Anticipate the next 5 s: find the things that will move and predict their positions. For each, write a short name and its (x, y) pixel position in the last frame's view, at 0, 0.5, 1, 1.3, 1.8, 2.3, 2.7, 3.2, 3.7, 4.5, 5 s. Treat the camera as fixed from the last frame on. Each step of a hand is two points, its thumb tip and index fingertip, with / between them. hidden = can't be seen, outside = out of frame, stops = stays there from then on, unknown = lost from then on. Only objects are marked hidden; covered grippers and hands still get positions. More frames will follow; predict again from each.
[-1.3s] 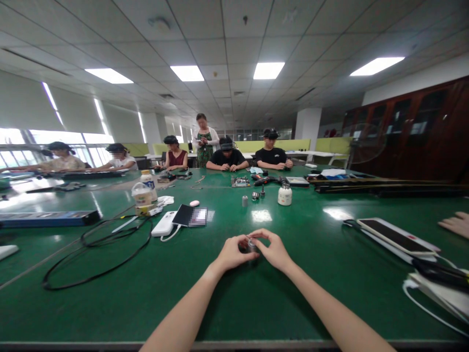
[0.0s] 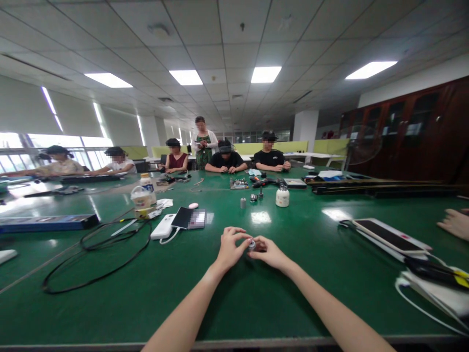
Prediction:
left hand: (250, 240)/(252, 238) (257, 254)/(253, 238) (257, 259)/(252, 247) (253, 250)/(251, 247) (253, 252)/(252, 246) (252, 252)/(250, 248) (253, 252)/(250, 247) (249, 240)/(247, 234) (242, 233)/(239, 229) (248, 237)/(246, 232) (249, 238)/(248, 234)
right hand: (248, 247)/(246, 243) (255, 235)/(253, 229) (254, 235)/(254, 230) (254, 232)/(253, 228) (261, 236)/(260, 231) (250, 238)/(249, 234) (250, 237)/(249, 235) (258, 232)/(257, 227) (247, 249)/(245, 242) stops

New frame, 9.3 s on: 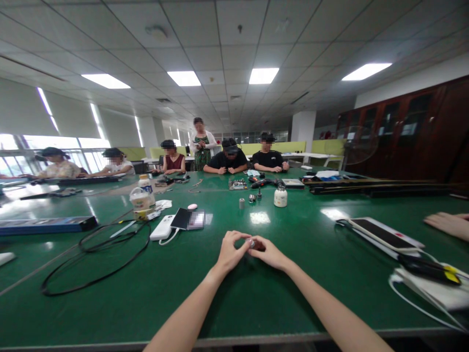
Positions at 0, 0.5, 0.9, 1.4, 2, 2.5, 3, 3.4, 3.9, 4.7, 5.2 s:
left hand: (251, 241)/(250, 239) (245, 237)/(244, 231) (234, 241)/(231, 236) (238, 236)/(235, 232) (248, 239)/(247, 234) (248, 239)/(247, 233) (257, 252)/(250, 238) (252, 248)/(250, 242) unknown
right hand: (247, 246)/(245, 243) (246, 249)/(244, 244) (247, 250)/(244, 245) (246, 250)/(244, 244) (246, 250)/(243, 245) (247, 247)/(244, 240) (249, 241)/(248, 237) (253, 235)/(252, 231) (263, 236)/(262, 232) (249, 240)/(248, 237) (249, 241)/(247, 238)

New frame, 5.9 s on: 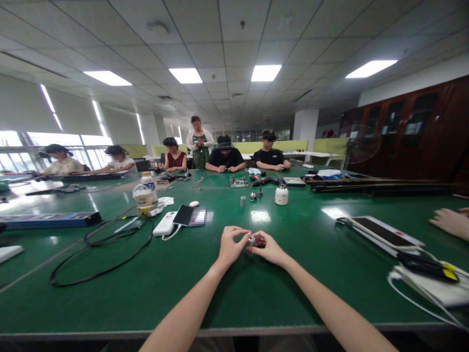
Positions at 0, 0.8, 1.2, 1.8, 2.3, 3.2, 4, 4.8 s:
left hand: (247, 233)/(245, 227) (242, 232)/(240, 226) (249, 235)/(248, 229) (251, 240)/(250, 234) (251, 241)/(250, 235) (251, 241)/(250, 235) (249, 235)/(249, 228) (237, 234)/(235, 229)

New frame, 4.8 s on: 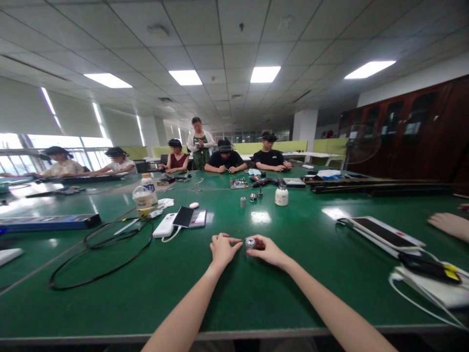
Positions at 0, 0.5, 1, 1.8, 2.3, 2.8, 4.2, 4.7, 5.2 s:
left hand: (237, 235)/(234, 230) (245, 233)/(244, 227) (249, 236)/(248, 230) (252, 244)/(252, 237) stops
right hand: (247, 246)/(244, 241) (246, 246)/(243, 241) (246, 246)/(243, 242) (250, 238)/(248, 236) (256, 231)/(256, 226) (265, 235)/(266, 230) (251, 238)/(250, 236) stops

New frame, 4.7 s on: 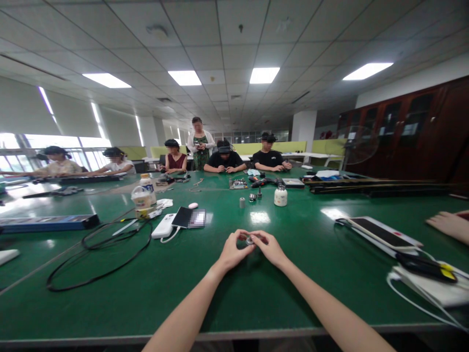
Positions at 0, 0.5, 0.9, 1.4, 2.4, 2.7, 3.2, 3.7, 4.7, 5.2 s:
left hand: (252, 242)/(250, 235) (250, 238)/(249, 232) (241, 234)/(239, 229) (235, 235)/(231, 230) (251, 238)/(250, 232) (252, 238)/(251, 236) (255, 250)/(252, 231) (255, 252)/(251, 232) (247, 234)/(248, 228) (239, 229)/(237, 225)
right hand: (250, 236)/(249, 232) (250, 239)/(248, 234) (247, 247)/(244, 242) (247, 247)/(245, 242) unknown

